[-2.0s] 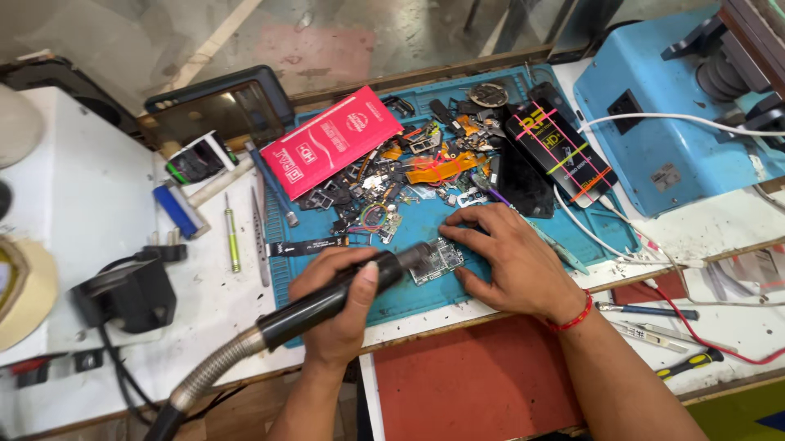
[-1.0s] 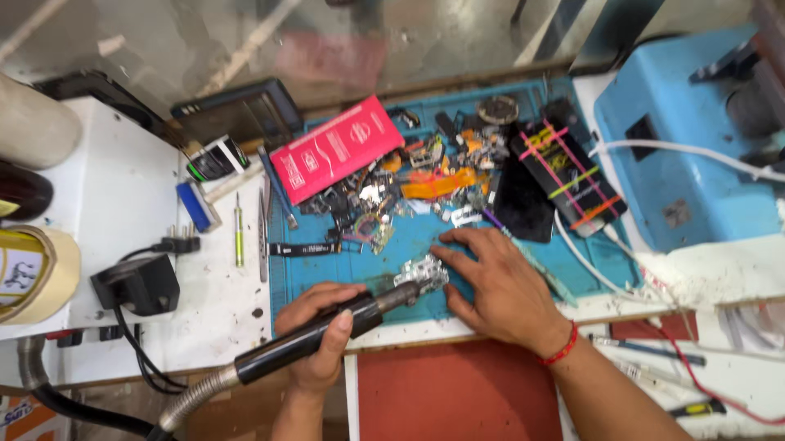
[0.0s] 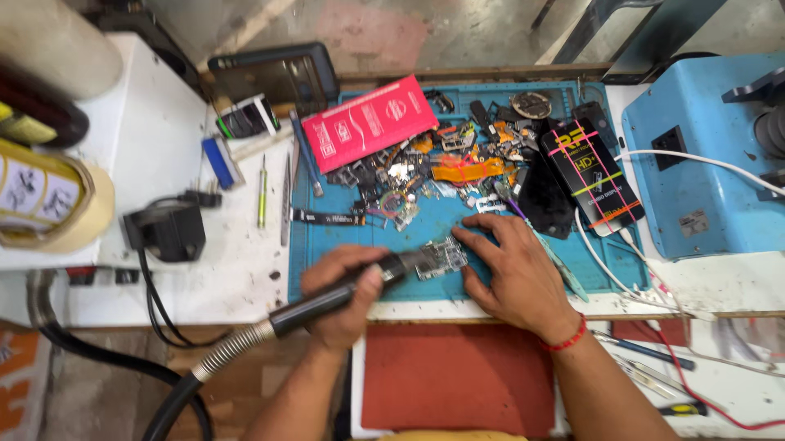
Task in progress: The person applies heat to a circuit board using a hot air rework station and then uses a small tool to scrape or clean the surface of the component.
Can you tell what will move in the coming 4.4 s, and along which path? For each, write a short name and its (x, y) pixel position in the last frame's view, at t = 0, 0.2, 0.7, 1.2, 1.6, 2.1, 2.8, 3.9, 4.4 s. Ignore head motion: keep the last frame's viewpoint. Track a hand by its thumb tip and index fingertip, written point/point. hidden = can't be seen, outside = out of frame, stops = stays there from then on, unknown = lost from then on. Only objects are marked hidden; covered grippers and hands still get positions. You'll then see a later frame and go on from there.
black hot air gun handpiece: (340, 296) (349, 302) (352, 291) (351, 286) (362, 292) (357, 291) stops
left hand: (378, 269)/(378, 253) (389, 276)/(388, 259) (389, 268)/(389, 258) (389, 260)/(386, 249) (397, 268)/(396, 260) (394, 266)/(391, 253) (397, 273)/(396, 256) stops

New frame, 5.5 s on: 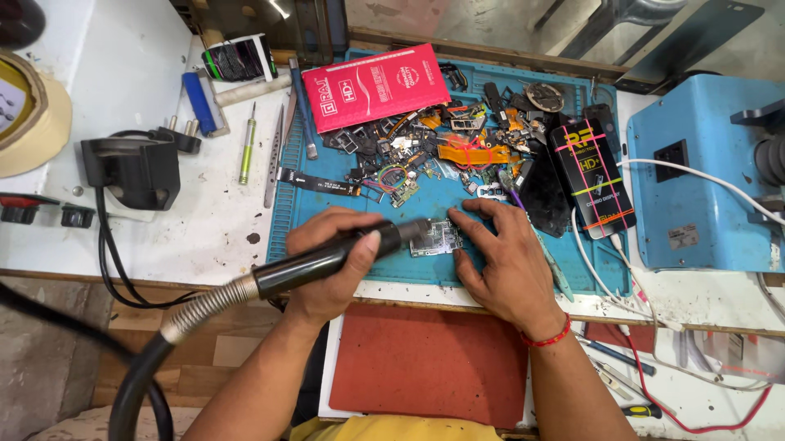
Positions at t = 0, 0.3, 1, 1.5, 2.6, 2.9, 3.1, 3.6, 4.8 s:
black hot air gun handpiece: (329, 258) (333, 265) (320, 261) (320, 257) (309, 276) (307, 279) (310, 280) (308, 282) (305, 278)
left hand: (381, 244)/(379, 226) (384, 251)/(384, 232) (373, 245)/(374, 232) (373, 242)/(373, 227) (355, 256)/(359, 238) (356, 266)/(359, 246) (357, 265)/(357, 242) (356, 261)/(356, 241) (353, 255)/(353, 235)

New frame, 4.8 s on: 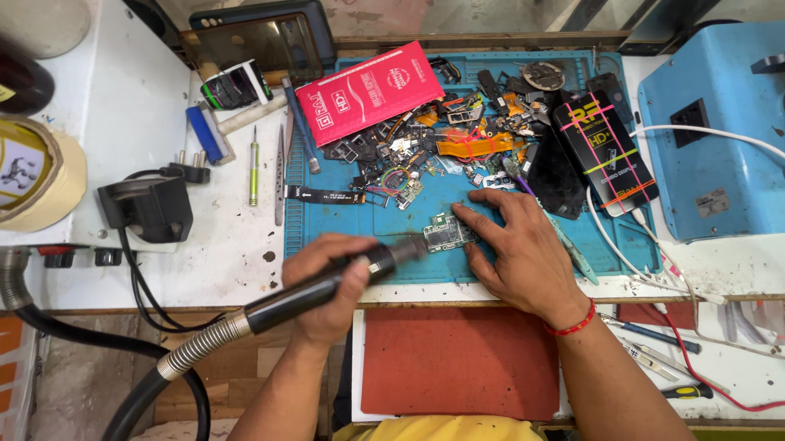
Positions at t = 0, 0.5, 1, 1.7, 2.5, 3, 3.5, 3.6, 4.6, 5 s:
black hot air gun handpiece: (321, 288) (322, 291) (334, 300) (327, 293) (329, 295) (326, 291) (323, 290) (331, 299) (324, 291) (316, 286)
left hand: (365, 261)/(364, 241) (366, 265)/(367, 244) (378, 273)/(376, 253) (370, 274)/(372, 254) (373, 268)/(369, 245) (371, 265)/(368, 244) (372, 268)/(369, 247) (375, 278)/(375, 256) (362, 260)/(363, 245) (362, 258)/(361, 241)

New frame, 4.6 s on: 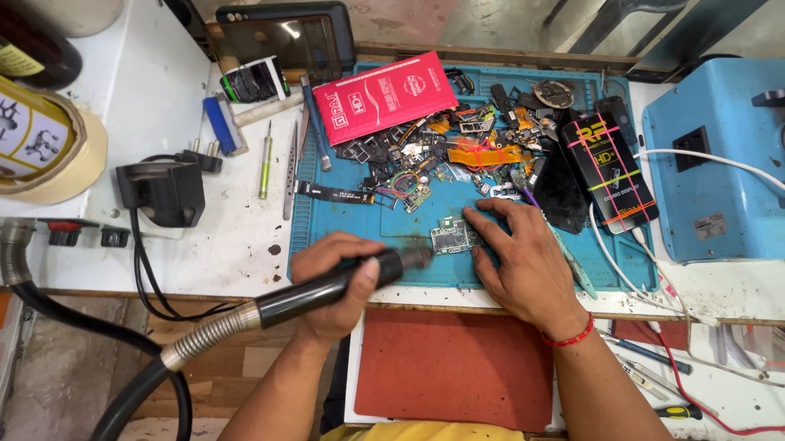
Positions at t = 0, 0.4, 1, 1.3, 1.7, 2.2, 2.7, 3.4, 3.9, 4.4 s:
black hot air gun handpiece: (331, 288) (324, 283) (334, 288) (323, 282) (343, 296) (344, 290) (348, 294) (341, 282) (335, 277) (339, 298)
left hand: (371, 260)/(372, 245) (371, 258)/(370, 242) (376, 258)/(373, 241) (367, 256)/(365, 238) (390, 276)/(387, 254) (391, 269)/(383, 241) (397, 275)/(391, 245) (394, 269)/(387, 243) (389, 263)/(382, 240) (387, 279)/(385, 257)

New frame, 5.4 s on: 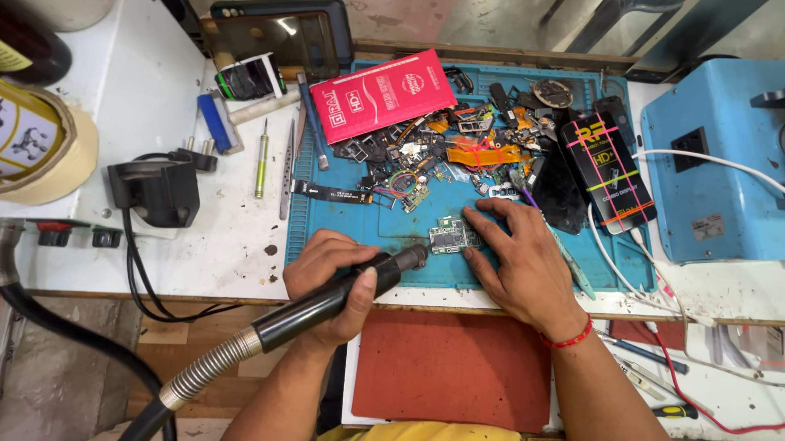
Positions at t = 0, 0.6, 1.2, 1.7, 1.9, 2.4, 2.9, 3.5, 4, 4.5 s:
black hot air gun handpiece: (328, 300) (325, 288) (340, 294) (344, 296) (341, 286) (341, 293) (341, 291) (347, 290) (348, 295) (348, 300)
left hand: (372, 269)/(368, 251) (377, 266)/(374, 249) (394, 280)/(389, 250) (398, 285)/(391, 254) (396, 280)/(390, 250) (393, 283)/(390, 252) (395, 280)/(389, 249) (397, 270)/(387, 240) (398, 272)/(387, 245) (399, 284)/(392, 256)

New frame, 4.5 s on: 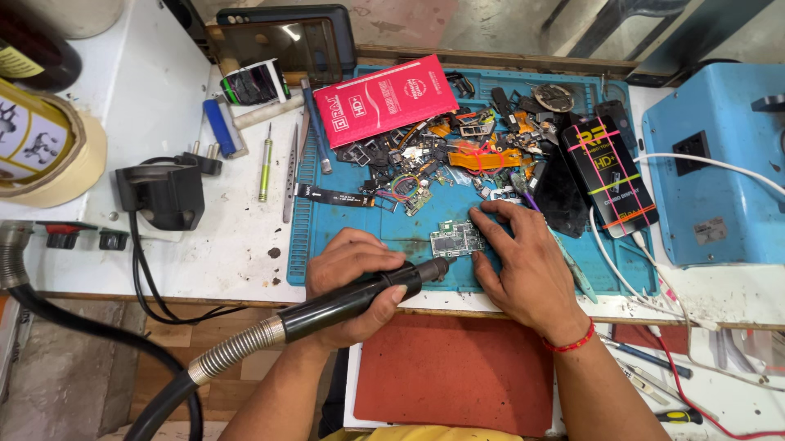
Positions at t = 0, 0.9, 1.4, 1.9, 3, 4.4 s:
black hot air gun handpiece: (351, 301) (326, 284) (330, 285) (333, 285) (319, 262) (350, 294)
left hand: (402, 285)/(394, 257) (377, 267)/(372, 244) (379, 262)/(373, 242) (384, 267)/(378, 243) (365, 246)/(374, 233) (408, 297)/(410, 261)
right hand: (476, 256)/(474, 211) (476, 256)/(474, 211) (476, 257)/(474, 212) (476, 258)/(474, 213) (477, 256)/(480, 219) (475, 270)/(474, 232)

